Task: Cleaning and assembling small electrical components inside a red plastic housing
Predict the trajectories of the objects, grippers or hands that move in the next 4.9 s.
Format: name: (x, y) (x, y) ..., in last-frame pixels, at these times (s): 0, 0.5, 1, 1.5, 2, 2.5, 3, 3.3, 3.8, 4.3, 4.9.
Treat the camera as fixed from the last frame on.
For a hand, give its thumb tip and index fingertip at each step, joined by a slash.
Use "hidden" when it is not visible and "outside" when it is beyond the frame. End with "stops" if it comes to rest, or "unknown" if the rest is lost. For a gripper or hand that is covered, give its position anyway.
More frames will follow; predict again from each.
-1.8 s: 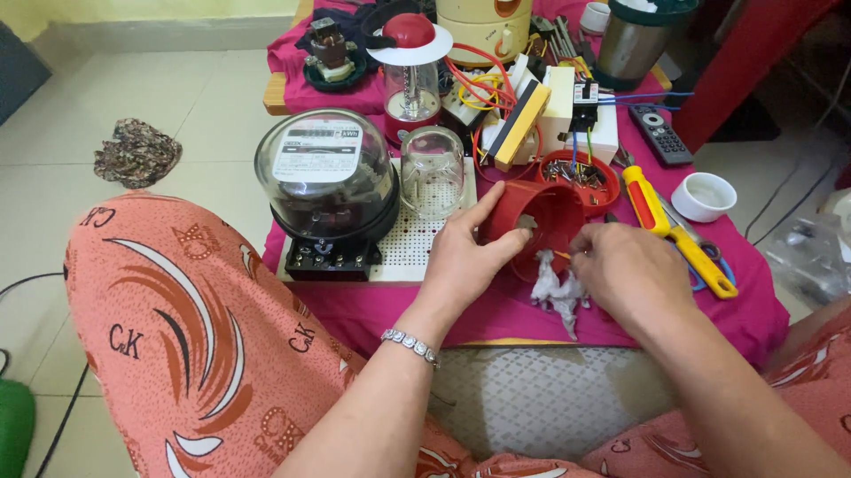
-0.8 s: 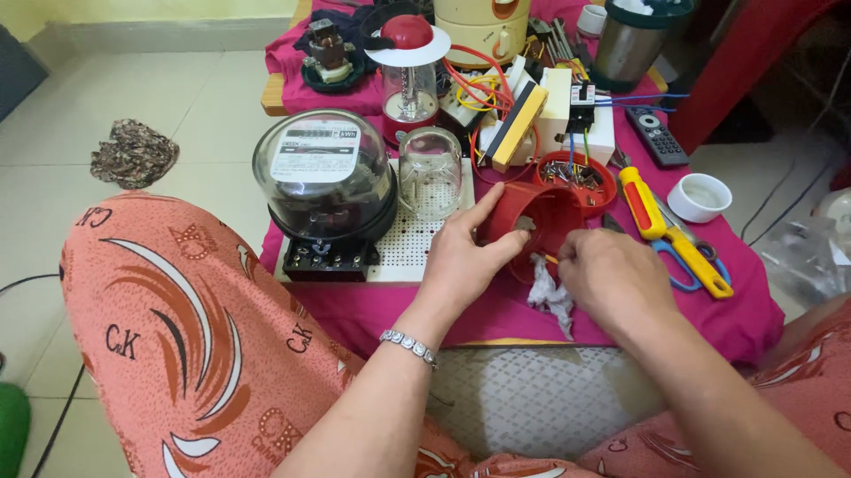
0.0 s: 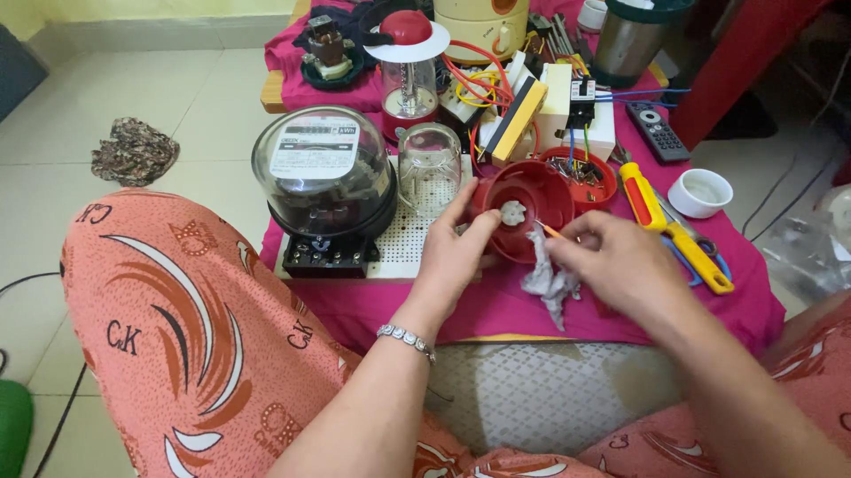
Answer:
red round plastic housing: (524, 210) (513, 195) (523, 202) (517, 194) (519, 195) (520, 197) (518, 204) (513, 212) (518, 228) (534, 209) (534, 203)
small orange screwdriver: (557, 235) (600, 208) (594, 209) (594, 205) (598, 204) (603, 196) (590, 218) (590, 219) (569, 223) (572, 224) (560, 229)
crumpled white cleaning wipe: (551, 278) (581, 257) (579, 261) (577, 259) (582, 257) (585, 251) (572, 266) (571, 266) (565, 272) (563, 271) (557, 272)
left hand: (492, 217)/(478, 182) (471, 205)/(464, 177) (479, 215)/(482, 174) (473, 211)/(476, 179) (475, 209)/(473, 182) (478, 210)/(474, 182) (494, 219)/(472, 173) (505, 217)/(477, 179) (514, 217)/(486, 186) (528, 241)/(492, 180) (532, 240)/(486, 184)
right hand: (555, 247)/(562, 246) (600, 230)/(592, 234) (593, 223)/(587, 239) (586, 220)/(590, 237) (593, 219)/(588, 236) (603, 217)/(597, 229) (587, 237)/(587, 241) (586, 236)/(585, 241) (573, 240)/(566, 242) (566, 243)/(566, 249) (552, 252)/(556, 252)

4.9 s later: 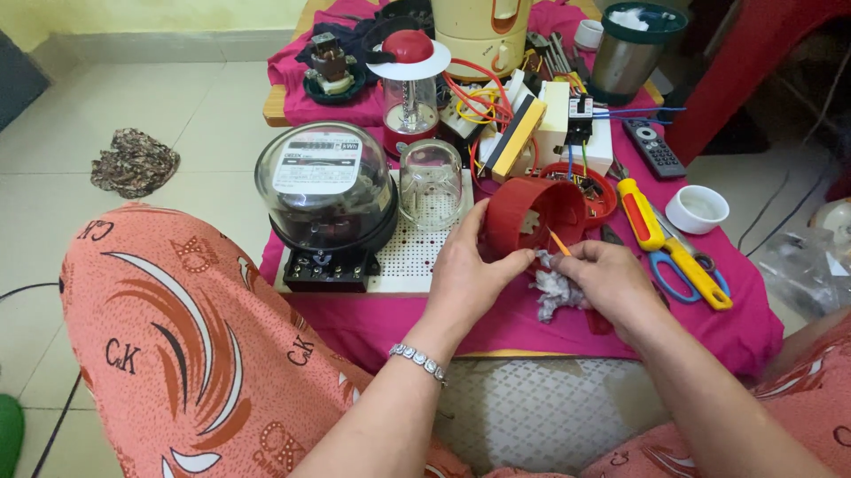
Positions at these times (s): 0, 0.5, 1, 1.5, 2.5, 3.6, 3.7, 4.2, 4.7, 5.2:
small orange screwdriver: (561, 246) (551, 246) (567, 246) (579, 245) (568, 255) (564, 264) (561, 264) (574, 276) (573, 263) (572, 263)
left hand: (534, 257)/(488, 201) (530, 256)/(482, 189) (529, 263)/(498, 184) (512, 251)/(486, 194) (503, 243)/(475, 203) (503, 244)/(475, 202) (513, 241)/(476, 202) (502, 243)/(477, 201) stops
right hand: (553, 268)/(557, 268) (546, 267)/(545, 266) (559, 267)/(559, 262) (567, 267)/(569, 260) (593, 266)/(577, 257) (587, 275)/(573, 263) (581, 276)/(568, 267) (595, 277)/(586, 281) (597, 267)/(587, 269) (597, 272)/(587, 271)

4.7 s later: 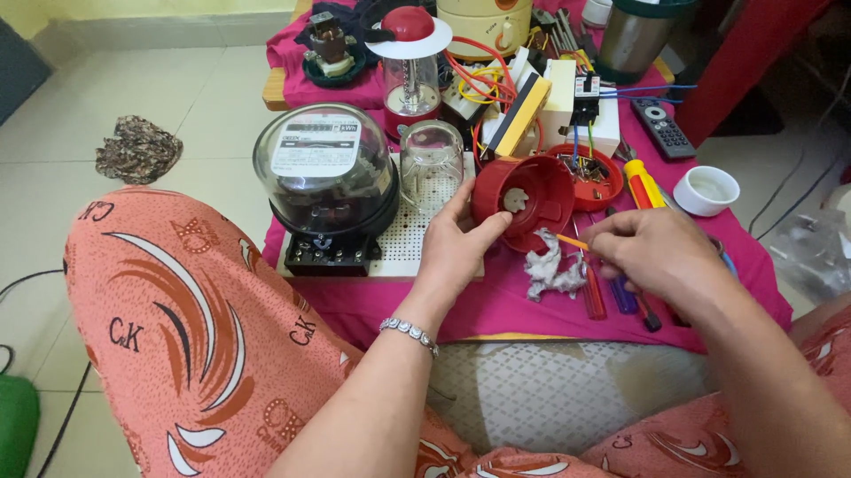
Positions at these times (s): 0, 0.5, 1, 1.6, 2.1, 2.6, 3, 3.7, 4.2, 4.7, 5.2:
small orange screwdriver: (576, 243) (575, 244) (567, 249) (569, 237) (565, 236) (564, 225) (546, 215) (528, 220) (527, 222) (544, 229) (549, 218)
crumpled white cleaning wipe: (553, 270) (553, 270) (553, 270) (550, 268) (541, 256) (528, 243) (494, 236) (498, 242) (505, 243) (504, 255) (505, 248)
left hand: (504, 222)/(476, 181) (503, 222)/(476, 182) (511, 228)/(483, 181) (511, 218)/(472, 180) (505, 219)/(473, 174) (528, 219)/(520, 206) (487, 207)/(488, 205) (486, 201)/(486, 201) (497, 201)/(500, 198) (502, 212)/(515, 209) (508, 203)/(521, 195)
right hand: (600, 246)/(590, 249) (600, 252)/(590, 251) (589, 253)/(580, 253) (595, 245)/(586, 236) (556, 259)/(560, 261) (551, 253)/(549, 253) (558, 215)/(538, 229) (550, 229)/(533, 236) (549, 231)/(532, 239) (561, 245)/(544, 230) (571, 236)/(552, 218)

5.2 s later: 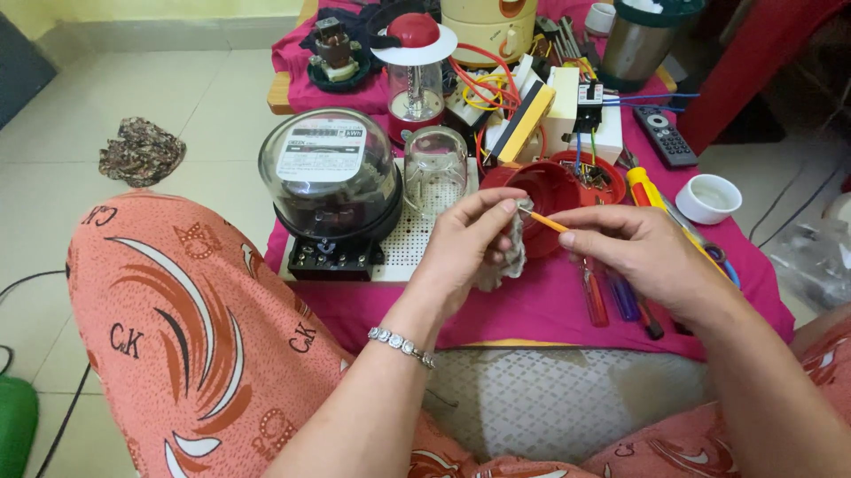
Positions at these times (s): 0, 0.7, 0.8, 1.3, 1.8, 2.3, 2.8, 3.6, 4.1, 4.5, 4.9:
small orange screwdriver: (551, 223) (545, 226) (545, 226) (552, 258) (556, 247) (570, 243) (566, 246) (557, 244) (549, 248) (548, 256) (561, 249)
crumpled white cleaning wipe: (507, 252) (515, 254) (514, 254) (526, 250) (560, 266) (557, 236) (552, 237) (548, 240) (541, 244) (539, 249) (589, 284)
left hand: (509, 208)/(523, 200) (517, 213)/(517, 213) (516, 211)/(515, 214) (513, 197)/(512, 195) (520, 206)/(516, 201) (515, 233)/(482, 185) (521, 250)/(495, 179) (529, 264)/(508, 181) stops
right hand: (572, 242)/(554, 224) (566, 237)/(538, 198) (555, 242)/(534, 199) (541, 228)/(520, 196) (553, 234)/(538, 211) (590, 254)/(574, 240) (582, 254)/(566, 248) (575, 252)/(562, 251) (569, 255)/(556, 260) (564, 259)/(553, 256) (578, 253)/(569, 255)

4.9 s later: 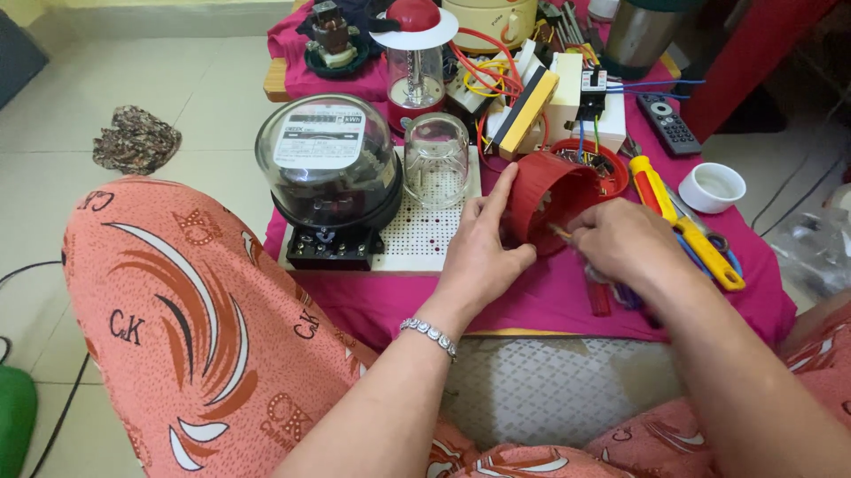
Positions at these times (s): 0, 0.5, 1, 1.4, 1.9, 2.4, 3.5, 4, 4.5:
small orange screwdriver: (565, 236) (556, 232) (548, 236) (578, 235) (570, 218) (568, 221) (570, 224) (572, 225) (582, 228)
crumpled white cleaning wipe: (593, 271) (550, 228) (579, 275) (597, 264) (562, 210) (561, 214) (568, 219) (563, 220) (572, 224)
left hand: (527, 255)/(513, 168) (530, 251)/(511, 166) (528, 249)/(513, 165) (524, 236)/(497, 166) (531, 238)/(506, 165) (534, 241)/(509, 166) (527, 240)/(508, 166) stops
right hand: (582, 240)/(573, 243) (578, 238)/(564, 234) (566, 243)/(554, 239) (590, 241)/(580, 238) (588, 224)/(575, 222) (587, 231)/(572, 231) (591, 227)/(582, 222) (594, 233)/(581, 222) (601, 233)/(592, 227)

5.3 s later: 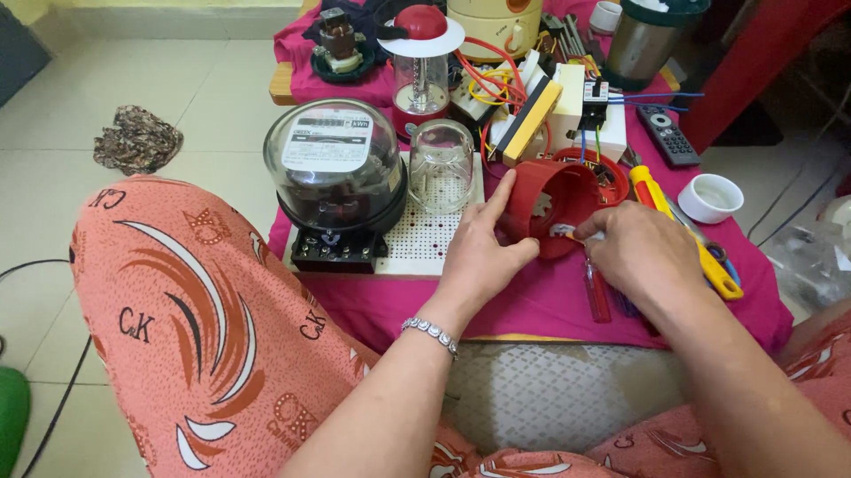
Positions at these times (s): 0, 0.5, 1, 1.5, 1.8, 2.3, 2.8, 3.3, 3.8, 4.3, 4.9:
crumpled white cleaning wipe: (564, 231) (571, 227) (593, 272) (564, 221) (562, 224) (567, 236) (565, 238) (562, 243) (567, 244) (570, 239) (562, 241)
right hand: (596, 247)/(584, 241) (599, 245)/(594, 236) (605, 243)/(591, 233) (586, 232)/(563, 223) (585, 237)/(571, 230) (587, 243)/(572, 238) (581, 240)/(570, 240) (571, 243)/(569, 231) (588, 239)/(561, 227) (594, 231)/(562, 224) (587, 241)/(567, 233)

